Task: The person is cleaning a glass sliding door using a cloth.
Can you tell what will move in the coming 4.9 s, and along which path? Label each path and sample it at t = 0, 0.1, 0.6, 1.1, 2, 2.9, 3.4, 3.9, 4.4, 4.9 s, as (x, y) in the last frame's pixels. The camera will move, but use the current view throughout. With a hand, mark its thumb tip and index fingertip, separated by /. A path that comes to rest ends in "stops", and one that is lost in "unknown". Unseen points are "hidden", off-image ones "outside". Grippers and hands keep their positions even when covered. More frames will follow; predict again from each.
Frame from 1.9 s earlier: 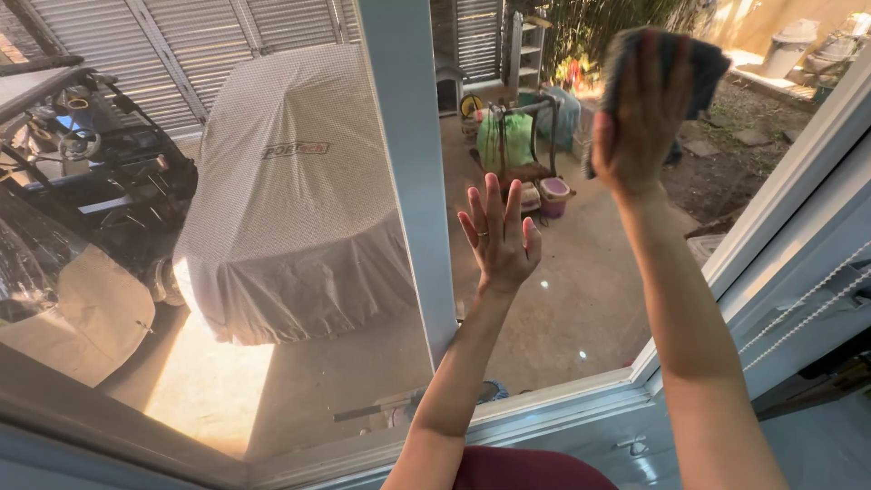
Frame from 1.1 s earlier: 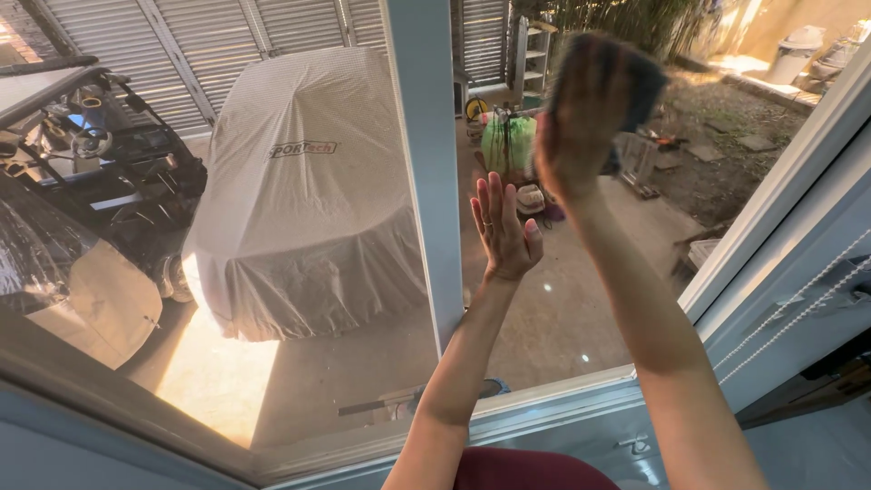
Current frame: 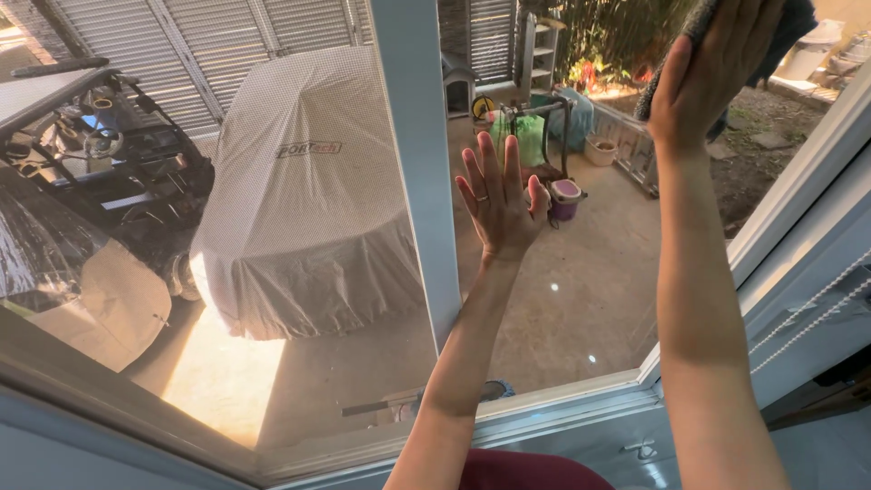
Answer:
gray cleaning cloth: (735, 41) (727, 55) (559, 86) (566, 32) (693, 45) (706, 23) (771, 42) (560, 94) outside outside
white-framed glass door panel: (578, 197) (581, 198) (589, 204) (596, 211) (595, 220) (605, 211) (607, 215) (614, 210) (621, 198) (617, 190)
left hand: (532, 176)/(507, 138) (533, 177)/(509, 140) (534, 203)/(509, 159) (544, 159)/(510, 107) (570, 148)/(535, 97) (567, 170)/(542, 123) (582, 182)/(567, 134) (567, 207)/(554, 168) (584, 147)/(553, 95) (584, 138)/(556, 90)
right hand: (686, 42)/outside (686, 51)/outside (500, 117)/(505, 63) (500, 72)/(506, 8) (624, 50)/outside (627, 30)/outside (720, 38)/outside (504, 115)/(509, 63) (540, 25)/outside outside

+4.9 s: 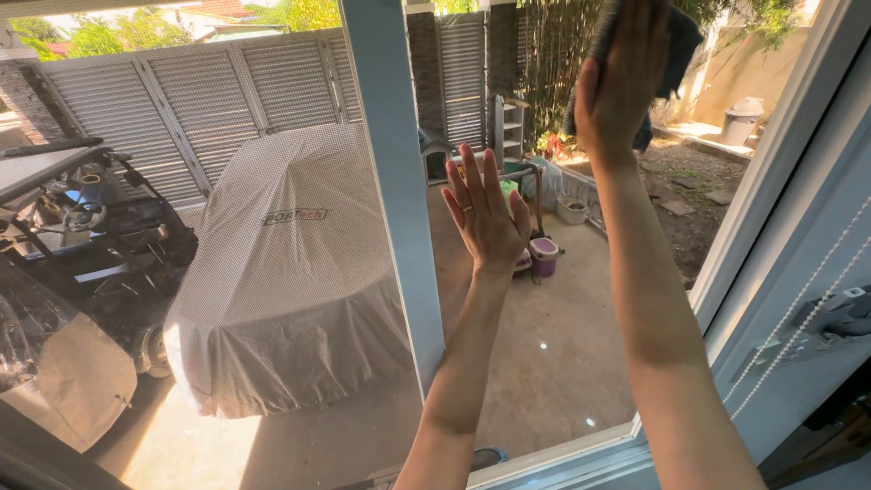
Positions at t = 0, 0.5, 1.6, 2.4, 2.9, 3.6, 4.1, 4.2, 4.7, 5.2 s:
gray cleaning cloth: (648, 57) (545, 80) (691, 86) (545, 156) (504, 184) (590, 145) (690, 134) (680, 148) (561, 202) (530, 199)
white-framed glass door panel: (544, 231) (548, 232) (545, 226) (547, 231) (539, 243) (517, 243) (520, 245) (526, 246) (532, 248) (533, 243)
left hand: (513, 189)/(483, 150) (510, 208)/(481, 168) (516, 215)/(496, 176) (528, 236)/(513, 196) (501, 251)/(485, 215) (533, 242)/(515, 206) (538, 241)/(528, 203) (540, 243)/(532, 204) (527, 256)/(527, 226) (513, 260)/(505, 226)
right hand: (589, 58)/outside (488, 100)/(508, 42) (654, 87)/(697, 38) (497, 170)/(511, 130) (458, 206)/(460, 165) (541, 167)/(555, 119) (656, 131)/(694, 87) (648, 143)/(687, 105) (522, 204)/(545, 171) (489, 217)/(494, 183)

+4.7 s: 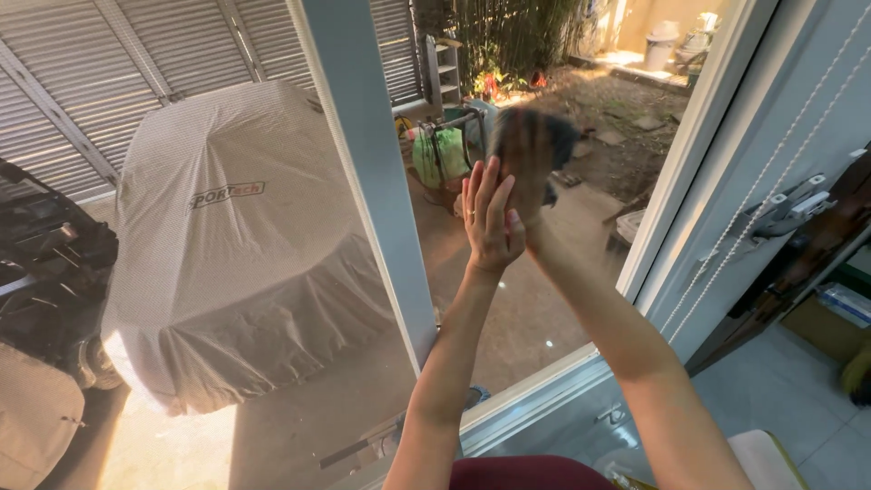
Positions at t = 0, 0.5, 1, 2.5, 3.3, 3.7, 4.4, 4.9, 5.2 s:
gray cleaning cloth: (535, 144) (505, 145) (593, 96) (519, 204) (551, 198) (603, 174) (648, 164) (547, 217) (488, 250)
white-framed glass door panel: (514, 197) (517, 192) (508, 187) (510, 206) (505, 212) (480, 203) (476, 206) (494, 220) (510, 219)
left hand: (510, 206)/(507, 175) (498, 213)/(485, 177) (518, 200)/(506, 165) (503, 241)/(502, 212) (499, 248)/(490, 217) (515, 242)/(508, 212) (533, 244)/(537, 212) (522, 271)/(527, 244) (511, 279)/(514, 250)
right hand: (494, 150)/(516, 111) (464, 169)/(466, 131) (555, 114)/(574, 60) (479, 217)/(495, 186) (520, 218)/(529, 179) (575, 188)/(594, 146) (636, 160)/(670, 136) (510, 225)/(533, 195) (478, 261)/(488, 244)

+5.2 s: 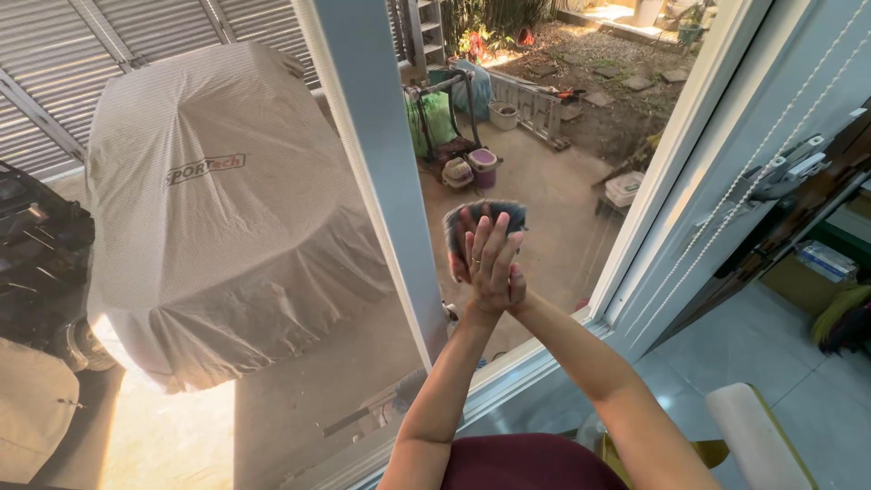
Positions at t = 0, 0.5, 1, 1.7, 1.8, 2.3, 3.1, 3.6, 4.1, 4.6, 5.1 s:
gray cleaning cloth: (485, 229) (528, 215) (611, 172) (634, 162) (617, 170) (521, 212) (550, 181) (632, 142) (646, 144) (536, 198) (463, 243)
white-framed glass door panel: (510, 197) (498, 193) (462, 189) (460, 201) (467, 200) (503, 211) (481, 199) (453, 199) (454, 210) (482, 225) (496, 222)
left hand: (512, 263)/(516, 232) (513, 244)/(511, 213) (520, 235)/(523, 203) (531, 240)/(544, 210) (529, 244)/(541, 215) (505, 274)/(507, 249) (501, 252)/(503, 227) (506, 246)/(508, 220) (516, 251)/(522, 223) (492, 284)/(495, 257) (481, 310)/(486, 284)
right hand: (473, 241)/(485, 223) (493, 246)/(489, 219) (585, 190)/(601, 150) (621, 163)/(654, 137) (597, 173)/(631, 142) (483, 228)/(498, 195) (517, 211)/(520, 174) (606, 155)/(633, 111) (633, 146)/(669, 116) (507, 222)/(520, 177) (423, 282)/(415, 248)

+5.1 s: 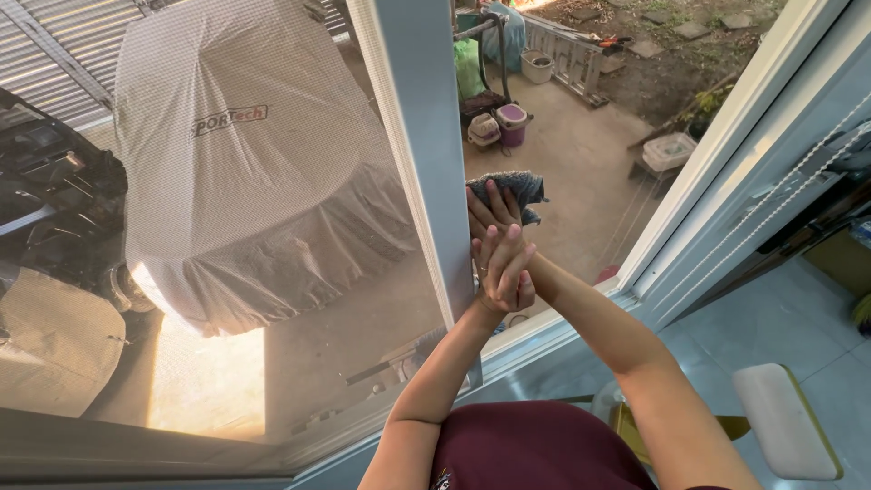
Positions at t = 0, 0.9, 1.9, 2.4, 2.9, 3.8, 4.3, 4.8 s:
gray cleaning cloth: (505, 199) (623, 167) (631, 154) (509, 204) (538, 212) (709, 142) (679, 163) (568, 215)
white-framed glass door panel: (544, 177) (514, 172) (522, 174) (545, 178) (542, 178) (486, 159) (499, 165) (540, 175)
left hand: (521, 269)/(528, 243) (523, 232)/(510, 197) (524, 259)/(509, 233) (520, 293)/(514, 271) (532, 288)/(528, 258) (572, 258)/(572, 224) (574, 260)/(575, 226) (566, 280)/(572, 249)
right hand: (461, 238)/(454, 202) (589, 195)/(602, 157) (608, 162)/(652, 124) (472, 233)/(477, 197) (501, 241)/(503, 212) (686, 149)/(729, 111) (670, 164)/(708, 141) (542, 228)/(566, 196)

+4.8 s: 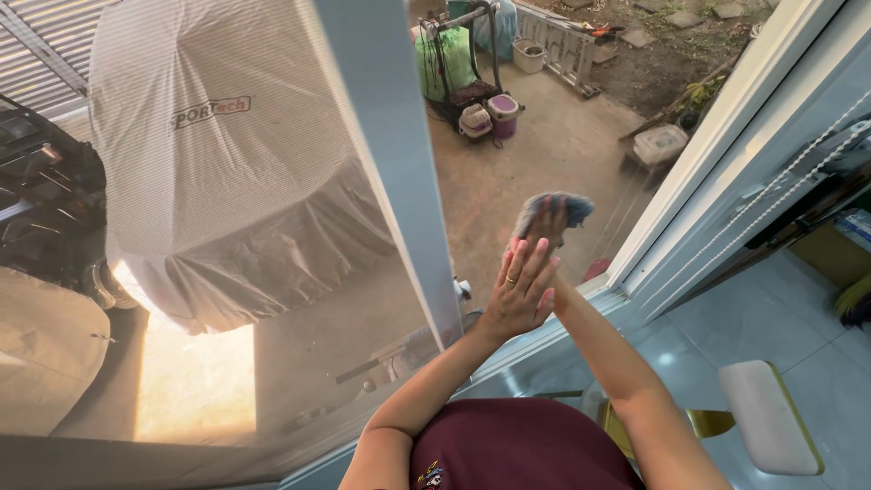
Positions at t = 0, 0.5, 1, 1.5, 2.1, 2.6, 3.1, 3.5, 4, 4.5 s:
gray cleaning cloth: (553, 218) (513, 240) (560, 219) (653, 180) (675, 174) (583, 212) (512, 237) (497, 251) (537, 235) (617, 208)
white-framed glass door panel: (524, 177) (543, 190) (523, 179) (465, 183) (461, 194) (500, 192) (522, 196) (534, 203) (515, 189) (456, 184)
left hand: (550, 287)/(556, 256) (541, 301)/(548, 270) (538, 285)/(540, 252) (544, 275)/(548, 244) (544, 275)/(550, 243) (536, 283)/(537, 252) (524, 296)/(526, 267) (527, 300)/(532, 269) (530, 287)/(528, 253) (532, 280)/(539, 251)
right hand: (526, 231)/(551, 199) (478, 269)/(475, 247) (526, 250)/(528, 227) (624, 199)/(652, 162) (666, 176)/(707, 151) (558, 220)/(591, 191) (477, 262)/(485, 235) (471, 280)/(453, 261) (500, 260)/(497, 242) (584, 231)/(598, 202)

